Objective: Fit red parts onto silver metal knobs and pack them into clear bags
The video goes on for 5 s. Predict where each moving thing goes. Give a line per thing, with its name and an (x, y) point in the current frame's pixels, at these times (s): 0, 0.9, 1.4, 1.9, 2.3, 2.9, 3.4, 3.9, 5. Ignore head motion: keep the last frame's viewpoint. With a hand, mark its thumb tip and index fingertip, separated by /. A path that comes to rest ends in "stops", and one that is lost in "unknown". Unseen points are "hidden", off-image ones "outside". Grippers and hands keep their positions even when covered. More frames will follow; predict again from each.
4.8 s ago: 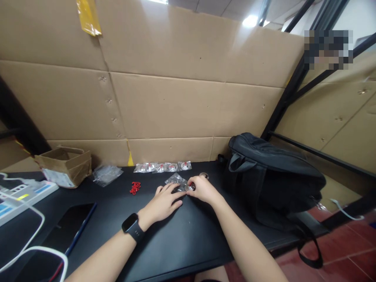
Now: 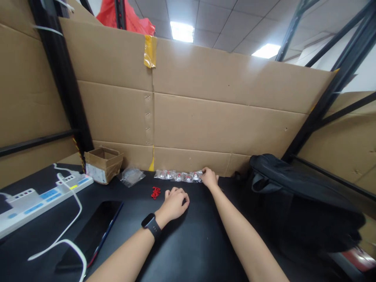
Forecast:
silver metal knob: hidden (220, 193) (210, 193) (199, 190) (197, 190) (194, 191) (196, 190) (197, 191) (197, 200)
small red part: hidden hidden hidden (190, 192) (191, 191) hidden hidden (193, 193) (197, 199)
left hand: (187, 202)/(188, 204) (157, 187)/(157, 188) (158, 183)/(157, 187) (191, 193)/(191, 191) (192, 191)/(192, 194) (191, 191)/(192, 193) (192, 192)/(193, 193) (193, 193)/(194, 194) (195, 201)/(197, 197)
right hand: (200, 175)/(201, 172) (219, 197)/(215, 189) (210, 199)/(207, 190) (197, 199)/(197, 185) (195, 200)/(196, 186) (193, 200)/(197, 192) (194, 197)/(195, 196) (197, 195)/(194, 197) (198, 199)/(198, 200)

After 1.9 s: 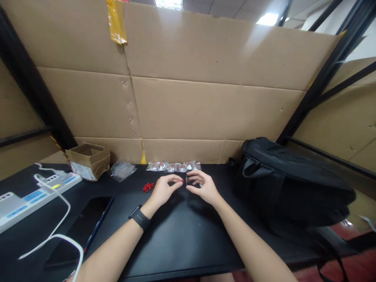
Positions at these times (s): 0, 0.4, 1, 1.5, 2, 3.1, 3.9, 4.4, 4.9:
silver metal knob: (188, 180) (186, 180) (183, 181) (186, 180) (186, 181) (187, 190) stops
silver metal knob: hidden hidden hidden hidden hidden hidden (204, 185) (204, 184) (201, 177)
small red part: (182, 182) (183, 181) hidden hidden (185, 183) (189, 188) stops
left hand: (183, 183)/(183, 181) (183, 181)/(184, 184) (182, 181)/(183, 183) (183, 182)/(184, 183) (184, 183)/(185, 183) (186, 191)/(189, 186) (156, 184)/(155, 182) (151, 184)/(150, 185) (161, 173)/(161, 174)
right hand: (188, 188)/(188, 174) (186, 189)/(187, 175) (184, 190)/(188, 181) (185, 187)/(187, 186) (188, 185)/(186, 187) (190, 188)/(190, 189) (205, 192)/(199, 179) (205, 190)/(201, 181) (201, 181)/(199, 171)

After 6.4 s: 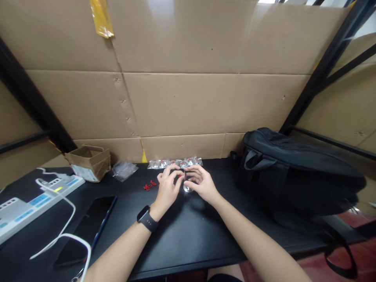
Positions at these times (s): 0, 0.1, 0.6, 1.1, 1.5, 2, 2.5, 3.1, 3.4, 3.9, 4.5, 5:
silver metal knob: (187, 188) (187, 188) (187, 188) (187, 188) (187, 188) (187, 188) (185, 180) (186, 179) (188, 179) (190, 182) (188, 188) (190, 189)
silver metal knob: (184, 175) (183, 175) (183, 175) (186, 177) (185, 182) (195, 182) (191, 177) (188, 179) (190, 178) hidden hidden hidden
clear plastic bag: hidden hidden hidden hidden hidden hidden hidden hidden hidden hidden (125, 168) (167, 171)
small red part: (179, 176) (179, 176) (179, 177) (184, 179) (188, 181) (196, 180) (195, 177) (194, 180) (193, 181) (192, 183) (191, 189) (193, 188)
left hand: (180, 176)/(183, 176) (180, 176)/(183, 176) (181, 176)/(183, 176) (183, 178)/(185, 178) (184, 185)/(188, 179) (185, 185)/(188, 176) (183, 178)/(184, 179) (183, 178)/(184, 177) (185, 179)/(186, 179) (146, 170)/(148, 167) (129, 173)/(131, 170) (158, 174)/(161, 176)
right hand: (185, 184)/(188, 170) (184, 184)/(188, 170) (184, 183)/(187, 176) (188, 178)/(186, 182) (189, 181)/(189, 185) (198, 178)/(198, 181) (196, 174)/(196, 178) (188, 177)/(189, 175) (187, 184)/(187, 172) (196, 181)/(188, 178) (193, 195)/(184, 184) (194, 196)/(185, 185)

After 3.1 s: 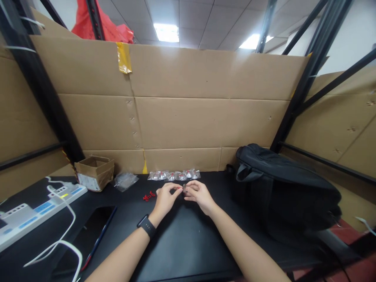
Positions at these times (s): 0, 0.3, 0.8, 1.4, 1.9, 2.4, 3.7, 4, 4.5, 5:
silver metal knob: (184, 190) (186, 189) (188, 193) (186, 198) (187, 200) (188, 200) (194, 192) (193, 194) stops
clear plastic bag: hidden hidden hidden (127, 178) (166, 183) (174, 189) (179, 188) stops
small red part: (192, 191) (191, 192) (190, 195) (189, 201) (190, 199) (190, 198) hidden hidden hidden hidden
left hand: (182, 189)/(183, 189) (183, 190)/(184, 191) (147, 181)/(149, 177) (131, 184)/(133, 181) (158, 185)/(161, 187) (169, 192)/(176, 192) (184, 209)/(188, 201) (184, 208)/(190, 202) stops
right hand: (186, 188)/(187, 186) (185, 194)/(185, 183) (194, 193)/(186, 189) (190, 207)/(183, 195) (192, 208)/(183, 196) (193, 209)/(183, 197) (194, 196)/(190, 190) (192, 201)/(191, 196) stops

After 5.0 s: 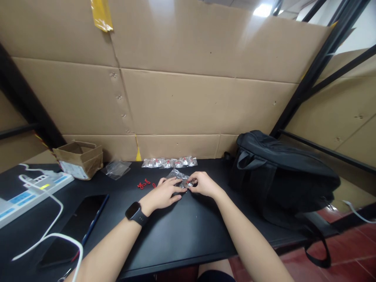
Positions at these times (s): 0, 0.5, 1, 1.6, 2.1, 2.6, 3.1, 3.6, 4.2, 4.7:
silver metal knob: (189, 183) (189, 184) (186, 184) (185, 181) (181, 178) (176, 180) (175, 178) (179, 180) (177, 185) (176, 169)
clear plastic bag: (178, 177) (178, 177) (178, 177) (178, 176) (178, 178) (177, 182) (175, 179) (179, 180) (176, 185) (174, 170)
left hand: (180, 197)/(187, 190) (180, 197)/(188, 191) (180, 197)/(188, 192) (177, 197)/(187, 191) (172, 195)/(184, 191) (161, 187)/(176, 190) (171, 183)/(170, 184) (170, 183)/(173, 171) (176, 191)/(174, 186) (165, 174)/(167, 171)
right hand: (191, 188)/(187, 183) (191, 188)/(188, 184) (191, 185)/(186, 183) (186, 184)/(189, 181) (182, 181)/(187, 176) (180, 183)/(181, 178) (181, 183)/(181, 182) (187, 180)/(188, 184) (183, 186)/(179, 182) (180, 170)/(180, 166)

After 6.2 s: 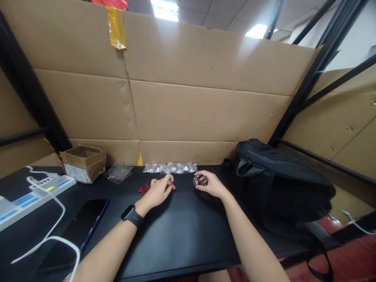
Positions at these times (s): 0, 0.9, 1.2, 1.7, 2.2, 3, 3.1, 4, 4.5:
silver metal knob: (197, 181) (189, 180) (181, 180) stops
small red part: (172, 186) (175, 184) (178, 182) (178, 184) (179, 181) (178, 183) (178, 182) (177, 185) (178, 182)
left hand: (172, 185)/(174, 184) (174, 184)/(174, 186) (179, 183)/(180, 183) (180, 184)/(180, 181) (179, 182)/(180, 180) (178, 183)/(179, 182) (179, 182)/(180, 182) (176, 186)/(174, 189) (177, 182)/(178, 183)
right hand: (197, 187)/(195, 176) (189, 188)/(186, 177) (182, 188)/(183, 174) (180, 191)/(181, 176) (180, 190)/(182, 176) (179, 190)/(183, 176) (180, 189)/(183, 176) (180, 195)/(183, 179) (180, 189)/(185, 178)

